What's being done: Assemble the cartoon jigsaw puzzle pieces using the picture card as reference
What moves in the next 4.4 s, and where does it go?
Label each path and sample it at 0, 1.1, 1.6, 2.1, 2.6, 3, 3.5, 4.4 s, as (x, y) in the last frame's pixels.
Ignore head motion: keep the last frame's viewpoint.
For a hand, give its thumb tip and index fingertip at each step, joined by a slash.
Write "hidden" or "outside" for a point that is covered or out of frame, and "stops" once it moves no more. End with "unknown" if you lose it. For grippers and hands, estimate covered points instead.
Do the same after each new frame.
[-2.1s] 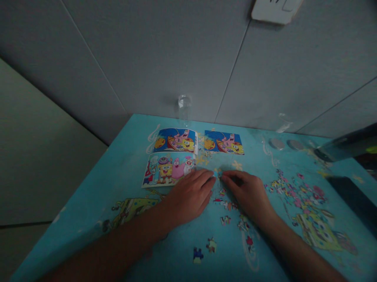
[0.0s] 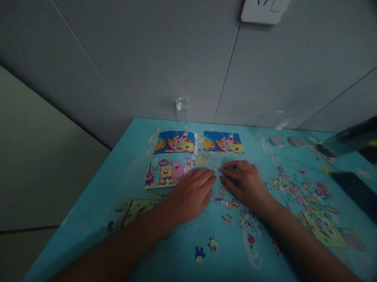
right hand: (224, 178)/(218, 171) (233, 176)/(228, 168) (232, 176)/(227, 170) (231, 176)/(224, 170) (231, 178)/(222, 174) (241, 174)/(231, 167) (255, 174)/(248, 170) (251, 176)/(246, 173)

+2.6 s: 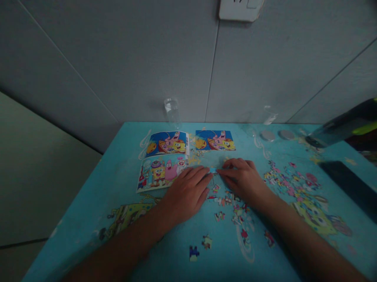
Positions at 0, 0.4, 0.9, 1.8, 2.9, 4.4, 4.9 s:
left hand: (209, 189)/(215, 176) (208, 189)/(214, 176) (207, 190)/(214, 176) (206, 190)/(209, 179) (188, 181)/(195, 171) (186, 194)/(191, 183) (185, 193)/(190, 183)
right hand: (223, 175)/(215, 172) (233, 170)/(223, 165) (247, 170)/(241, 166) (243, 172)/(239, 170) (245, 165)/(242, 164) (211, 199)/(205, 194) (221, 185)/(215, 183)

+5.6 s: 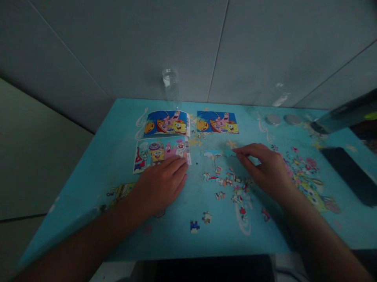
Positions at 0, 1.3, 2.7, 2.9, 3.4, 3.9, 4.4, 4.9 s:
red and pale blue puzzle piece: (214, 179) (214, 182) (205, 158) stops
left hand: (186, 175)/(191, 165) (186, 175)/(191, 165) (202, 167)/(202, 162) stops
right hand: (240, 155)/(234, 153) (216, 184)/(215, 183) (211, 163)/(205, 162) (208, 165)/(204, 163) (207, 163)/(205, 162) (207, 159)/(206, 161) (208, 158)/(207, 159) (209, 161)/(204, 159)

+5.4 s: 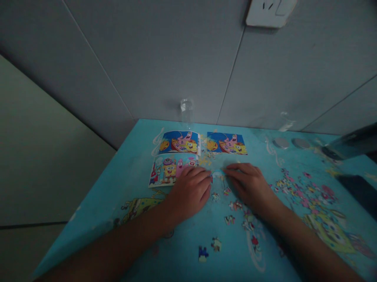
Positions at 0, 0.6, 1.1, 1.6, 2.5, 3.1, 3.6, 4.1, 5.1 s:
red and white puzzle piece: hidden hidden hidden hidden (257, 214) (257, 214) (257, 214) (256, 212) (213, 184)
right hand: (232, 178)/(222, 171) (232, 181)/(222, 175) (231, 188)/(221, 183) (221, 199)/(215, 195) (247, 188)/(239, 183) (274, 170)/(265, 165) (269, 186)/(260, 181) (261, 218)/(260, 214) (217, 184)/(214, 184)

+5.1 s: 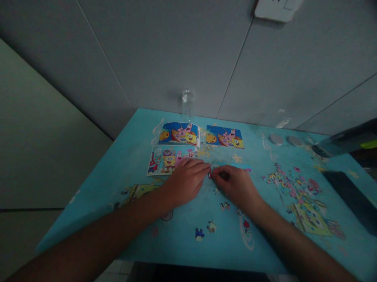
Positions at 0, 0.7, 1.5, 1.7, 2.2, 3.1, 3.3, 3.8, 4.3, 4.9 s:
puzzle piece with red patch: (246, 225) (246, 225) (246, 225) (246, 225) (246, 225) (246, 225) (246, 225) (246, 225) (231, 197) (211, 181)
right hand: (214, 175)/(212, 175) (214, 177)/(213, 180) (215, 181)/(212, 180) (215, 178)/(210, 181) (255, 165)/(251, 161) (259, 165)/(253, 162) (259, 168)/(252, 165) (252, 233)/(245, 224) (234, 202)/(231, 200) (215, 186)/(212, 184)

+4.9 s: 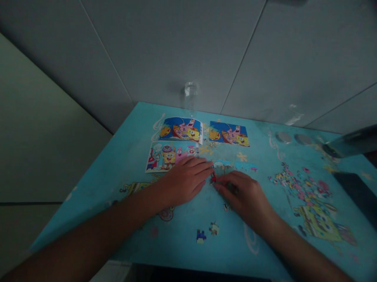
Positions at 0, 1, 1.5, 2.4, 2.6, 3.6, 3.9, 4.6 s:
pink and red puzzle piece: (275, 234) (275, 234) (275, 234) (275, 234) (275, 234) (266, 212) hidden hidden
right hand: (218, 185)/(215, 183) (228, 182)/(224, 181) (216, 187)/(219, 187) (285, 244)/(276, 234) (287, 228)/(279, 219) (272, 229)/(262, 217) (265, 220)/(255, 209) (255, 197)/(248, 189)

